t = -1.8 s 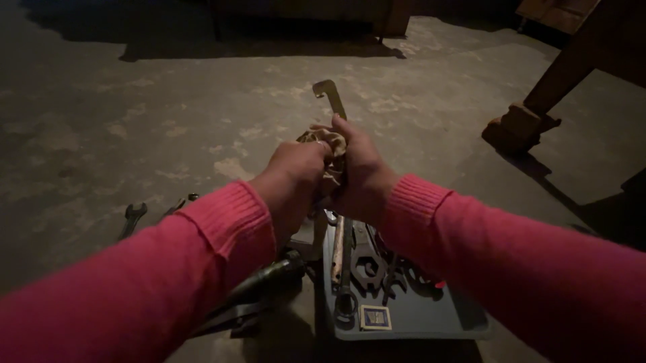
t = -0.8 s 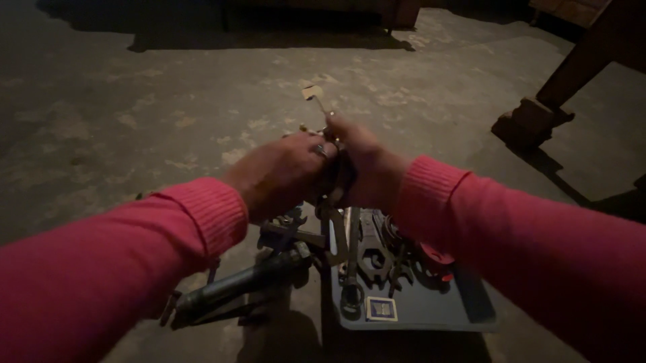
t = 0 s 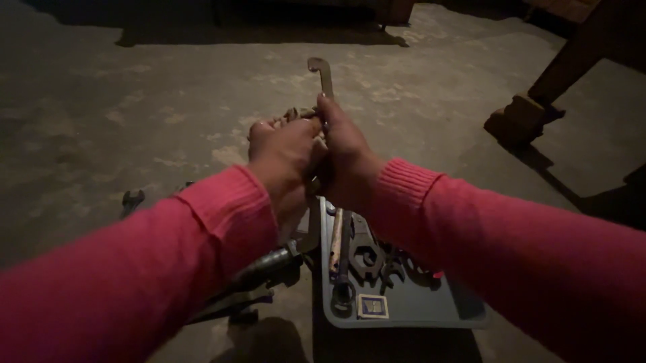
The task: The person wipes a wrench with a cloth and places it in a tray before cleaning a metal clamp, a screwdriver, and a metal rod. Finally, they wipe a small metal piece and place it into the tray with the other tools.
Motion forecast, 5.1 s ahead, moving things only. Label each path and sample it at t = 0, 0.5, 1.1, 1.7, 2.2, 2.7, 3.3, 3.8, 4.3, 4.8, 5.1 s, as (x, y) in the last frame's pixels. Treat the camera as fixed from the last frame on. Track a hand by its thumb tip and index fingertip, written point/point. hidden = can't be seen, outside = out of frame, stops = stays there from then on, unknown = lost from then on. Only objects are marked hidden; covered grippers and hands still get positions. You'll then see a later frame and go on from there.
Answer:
stained beige cloth: (293, 121) (298, 152) (304, 190) (284, 193) (296, 170) (285, 196) (291, 163) (296, 164) (278, 199) (288, 184) (289, 205)
metal ring clamp with hooked arms: (321, 161) (319, 168) (331, 160) (322, 154) (327, 157) (323, 172) stops
left hand: (317, 121)/(306, 127) (310, 154)/(320, 134) (325, 142)/(326, 146) (306, 159)/(302, 130) (309, 120)/(306, 119) (328, 161)/(326, 164) (307, 158)/(299, 135) (308, 112)/(313, 122) (316, 164)/(313, 140) (308, 125)/(294, 114) (317, 163)/(315, 145)
right hand: (323, 92)/(281, 127) (306, 89)/(280, 120) (339, 103)/(324, 129) (330, 94)/(302, 121) (342, 96)/(311, 126) (331, 109)/(312, 132) (344, 109)/(319, 135) (335, 97)/(304, 122) (330, 94)/(315, 128) (327, 105)/(308, 135) (325, 101)/(299, 130)

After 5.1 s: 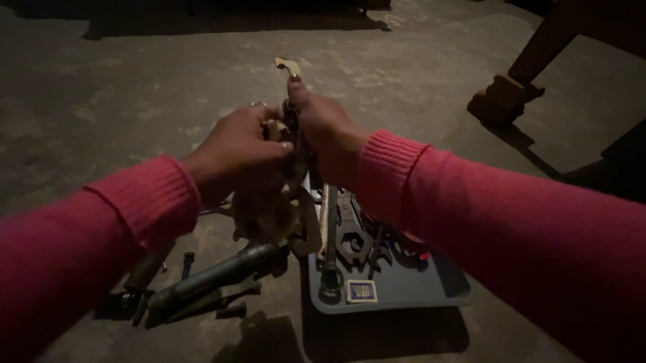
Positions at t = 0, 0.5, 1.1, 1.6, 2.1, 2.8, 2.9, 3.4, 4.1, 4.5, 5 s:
stained beige cloth: (264, 192) (261, 168) (281, 150) (270, 138) (254, 150) (315, 197) (320, 203) (298, 220) (172, 225) (189, 230) (203, 230)
metal ring clamp with hooked arms: (298, 156) (296, 172) (319, 155) (300, 130) (296, 134) (381, 202) (387, 209) (373, 259) stops
teal-handled screwdriver: (250, 190) (250, 190) (250, 190) (250, 190) (250, 190) (250, 190) (250, 190) (250, 190) (250, 190) (250, 190) (196, 172)
left hand: (291, 147)/(288, 128) (268, 111)/(253, 96) (281, 90)/(274, 82) (270, 132)/(280, 92) (245, 124)/(220, 106) (340, 169)/(324, 157) (341, 178)/(326, 162) (320, 166)/(303, 178) (193, 207)/(189, 183) (204, 206)/(205, 179) (213, 196)/(213, 183)
right hand: (296, 81)/(271, 113) (293, 97)/(269, 129) (316, 79)/(282, 106) (291, 98)/(276, 108) (308, 93)/(298, 103) (351, 163)/(360, 172) (363, 170)/(369, 175) (355, 160)/(356, 163) (284, 193)/(274, 168) (262, 196)/(249, 172) (257, 199)/(256, 187)

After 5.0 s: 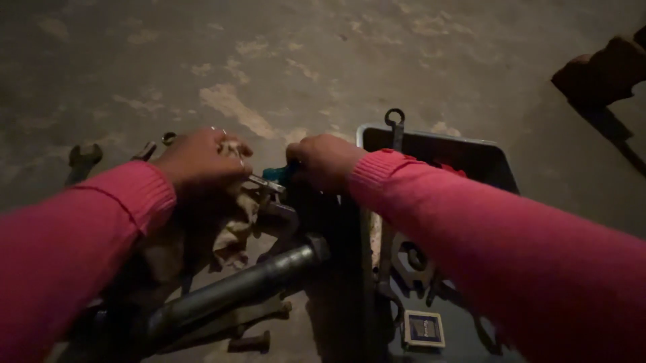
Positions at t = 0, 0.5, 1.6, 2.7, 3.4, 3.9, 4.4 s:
stained beige cloth: (230, 212) (208, 158) (231, 140) (242, 159) (274, 140) (210, 168) (310, 148)
left hand: (246, 174)/(244, 156) (193, 97)/(178, 85) (262, 164)/(271, 151) (256, 167)/(270, 152) (269, 176)/(266, 106) (205, 180)/(216, 180) (335, 187)/(307, 117)
right hand: (296, 180)/(294, 164) (274, 155)/(324, 162) (364, 100)/(400, 152) (357, 98)/(377, 165) (330, 108)/(351, 184) (321, 136)/(345, 187) (335, 135)/(362, 184)

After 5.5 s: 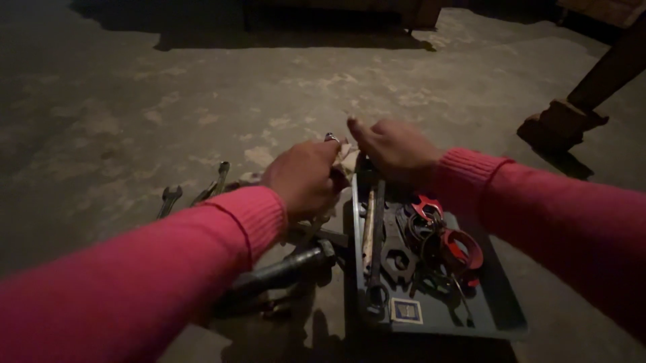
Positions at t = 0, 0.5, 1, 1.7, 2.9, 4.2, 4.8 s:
stained beige cloth: (338, 171) (333, 186) (303, 193) (343, 201) (296, 208) (299, 176) (308, 167)
teal-handled screwdriver: (358, 167) (351, 184) (350, 185) (362, 183) (363, 200) (338, 193) (322, 179)
left hand: (343, 175)/(333, 166) (324, 197)/(320, 183) (298, 205)/(292, 193) (347, 196)/(341, 175) (285, 217)/(286, 204) (302, 157)/(308, 179) (319, 159)/(316, 167)
right hand: (354, 114)/(371, 162) (351, 151)/(359, 180) (363, 163)/(368, 167) (353, 166)/(357, 166) (376, 177)/(383, 192) (346, 181)/(351, 213) (331, 172)/(329, 185)

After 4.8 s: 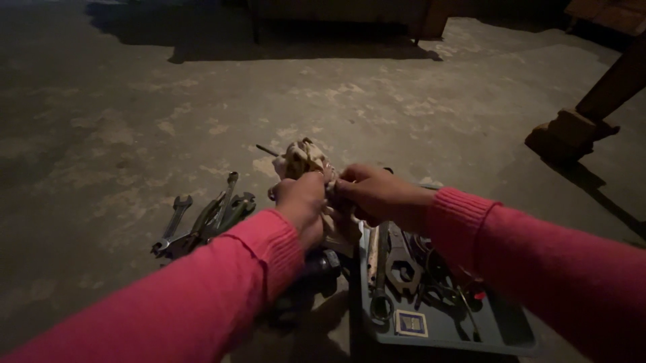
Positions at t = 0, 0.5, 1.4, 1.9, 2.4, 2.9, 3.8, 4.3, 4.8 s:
stained beige cloth: (315, 176) (294, 183) (295, 173) (276, 190) (350, 203) (311, 212) (330, 211) (298, 214) (325, 211)
teal-handled screwdriver: (328, 189) (329, 199) (356, 209) (361, 213) (367, 203) (349, 209) (357, 209) (359, 212) (351, 209)
left hand: (326, 169)/(323, 177) (294, 178)/(292, 171) (295, 157)/(288, 158) (276, 184)/(259, 177) (334, 220)/(351, 179) (300, 220)/(306, 202) (315, 222)/(317, 209) (292, 227)/(286, 217) (316, 215)/(321, 194)
right hand: (337, 182)/(335, 194) (335, 214)/(340, 216) (365, 233)/(374, 236) (380, 234)/(382, 237) (357, 220)/(361, 223) (348, 201)/(373, 219) (359, 157)/(379, 211) (365, 162)/(381, 214) (356, 168)/(380, 216)

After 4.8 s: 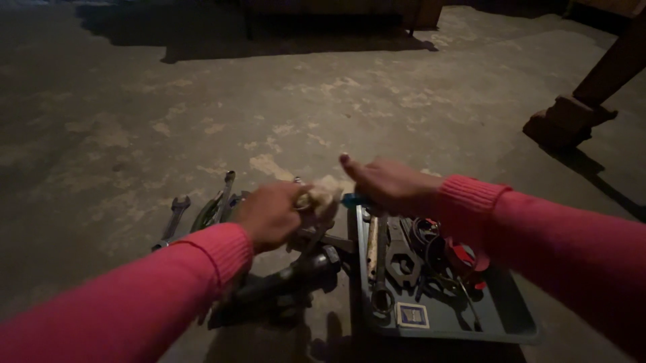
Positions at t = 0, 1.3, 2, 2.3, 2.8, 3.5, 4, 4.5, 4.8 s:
stained beige cloth: (319, 204) (327, 152) (326, 122) (337, 111) (328, 101) (282, 106) (305, 108) (332, 129) (327, 148)
teal-handled screwdriver: (344, 201) (349, 158) (347, 114) (356, 112) (348, 110) (318, 122) (328, 133) (344, 137) (349, 134)
left hand: (310, 209)/(315, 187) (319, 170)/(314, 160) (335, 137)/(319, 131) (340, 141)/(317, 98) (338, 123)/(310, 91) (297, 96)/(263, 89) (305, 118)/(294, 102) (320, 160)/(328, 121) (313, 152)/(327, 130)
right hand: (348, 159)/(374, 206) (359, 139)/(363, 145) (340, 122)/(338, 120) (346, 117)/(342, 113) (350, 92)/(346, 91) (329, 123)/(344, 145) (329, 134)/(335, 149) (345, 140)/(347, 150) (343, 135)/(351, 145)

